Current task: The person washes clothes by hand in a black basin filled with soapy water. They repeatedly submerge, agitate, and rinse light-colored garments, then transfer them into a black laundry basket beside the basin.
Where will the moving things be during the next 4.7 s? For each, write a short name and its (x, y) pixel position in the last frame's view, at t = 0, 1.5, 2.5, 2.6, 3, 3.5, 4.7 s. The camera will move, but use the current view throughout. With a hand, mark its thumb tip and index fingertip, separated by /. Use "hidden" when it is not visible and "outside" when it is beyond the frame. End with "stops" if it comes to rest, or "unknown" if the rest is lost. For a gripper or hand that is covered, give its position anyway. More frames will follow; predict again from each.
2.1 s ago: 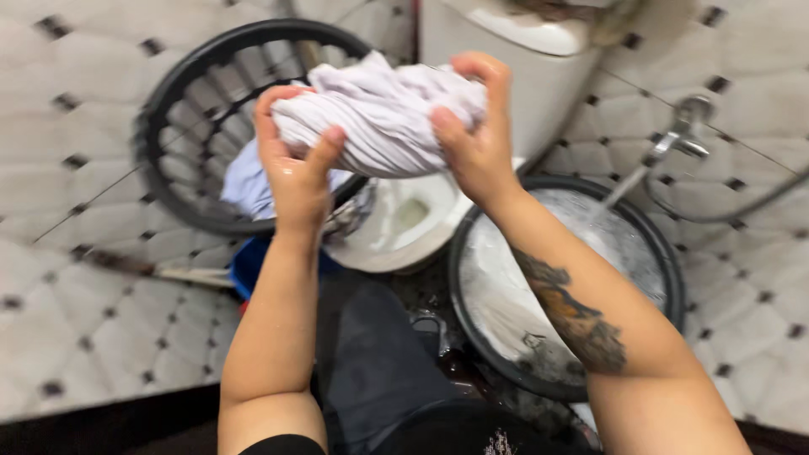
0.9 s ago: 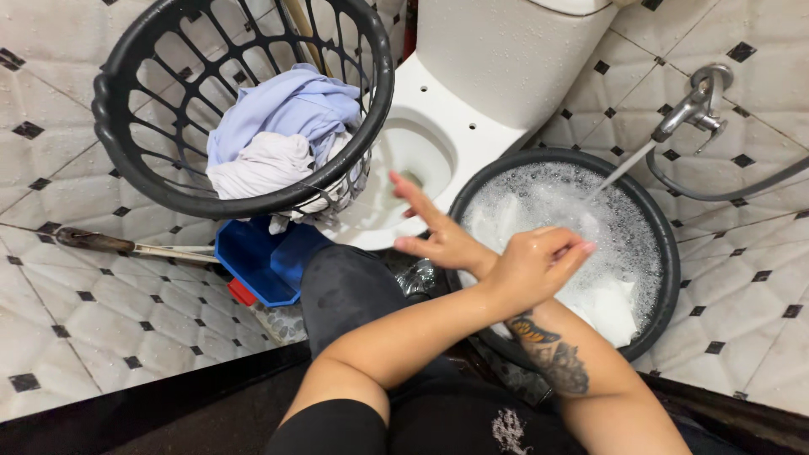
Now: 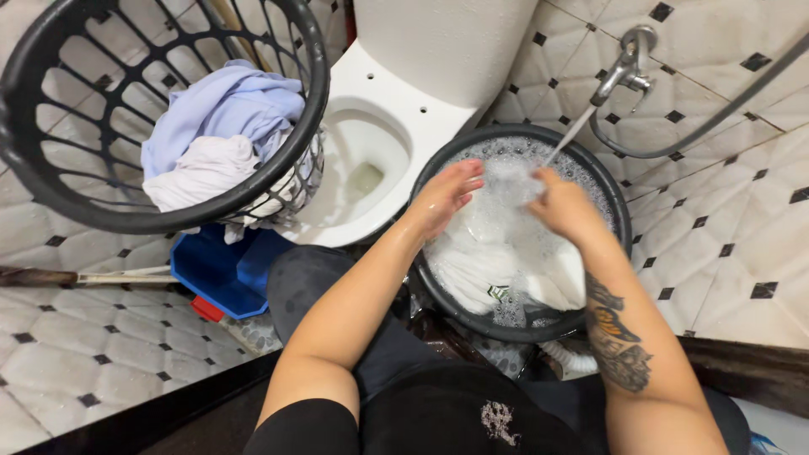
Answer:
white garment with red print: (499, 209) (510, 215) (600, 176) (582, 180) (517, 222) (499, 216) (630, 172)
left hand: (470, 188)/(473, 188) (413, 140)/(411, 136) (521, 181)/(533, 167) (528, 145)/(533, 126) (505, 206)/(514, 186) (491, 233)/(492, 225) (501, 210)/(504, 205)
right hand: (528, 209)/(536, 178) (537, 209)/(548, 200) (684, 139)/(689, 140) (652, 156)/(660, 143) (615, 94)/(634, 97) (512, 215)/(510, 203) (690, 131)/(689, 124)

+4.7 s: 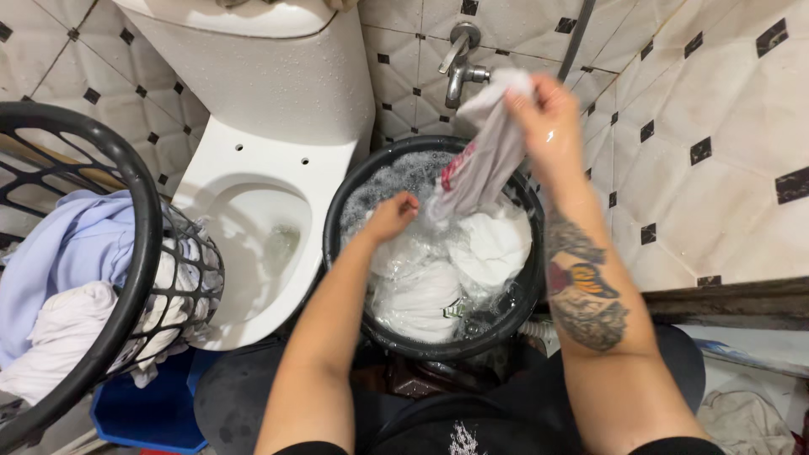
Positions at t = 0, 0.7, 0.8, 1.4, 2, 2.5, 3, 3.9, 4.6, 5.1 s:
white garment with red print: (480, 152) (439, 228) (439, 228) (415, 195) (432, 196) (456, 223) (435, 234) (423, 212) (415, 187) (427, 192)
left hand: (412, 214)/(414, 209) (419, 237)/(410, 229) (413, 237)/(406, 232) (413, 127)/(401, 80) (406, 208)/(383, 202) (420, 206)/(428, 196) (445, 262)/(440, 245) (428, 225)/(423, 214) (354, 151)/(374, 136) (374, 187)/(376, 180)
right hand: (510, 99)/(509, 92) (437, 247)/(439, 237) (437, 257)/(438, 246) (443, 159)/(443, 142) (432, 150)/(441, 126) (470, 208)/(462, 187) (442, 231)/(445, 221) (439, 210)/(446, 208) (467, 169)/(470, 140) (491, 162)/(480, 140)

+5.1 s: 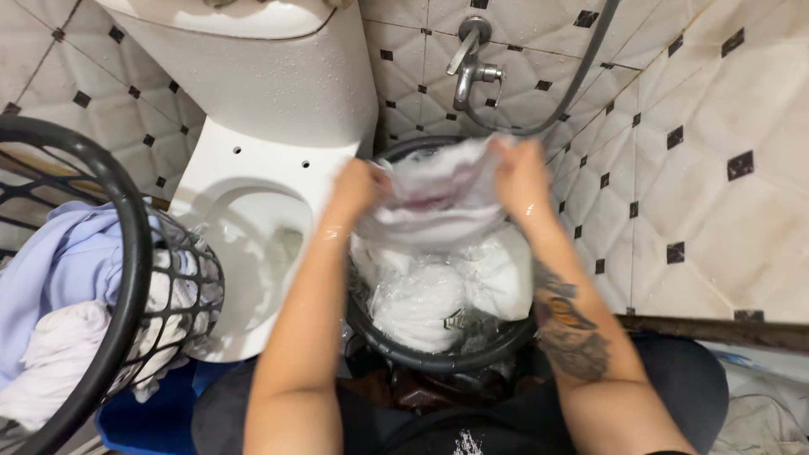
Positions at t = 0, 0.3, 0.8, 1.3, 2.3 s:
white garment with red print: (436, 196) (439, 217) (431, 184) (469, 170) (461, 223)
left hand: (382, 189)/(384, 182) (441, 248)/(434, 235) (461, 219)/(417, 178) (469, 164)/(460, 138) (474, 210)/(467, 224)
right hand: (505, 167)/(494, 144) (438, 259)/(437, 241) (436, 186)/(431, 168) (511, 170)/(482, 181) (425, 260)/(432, 262)

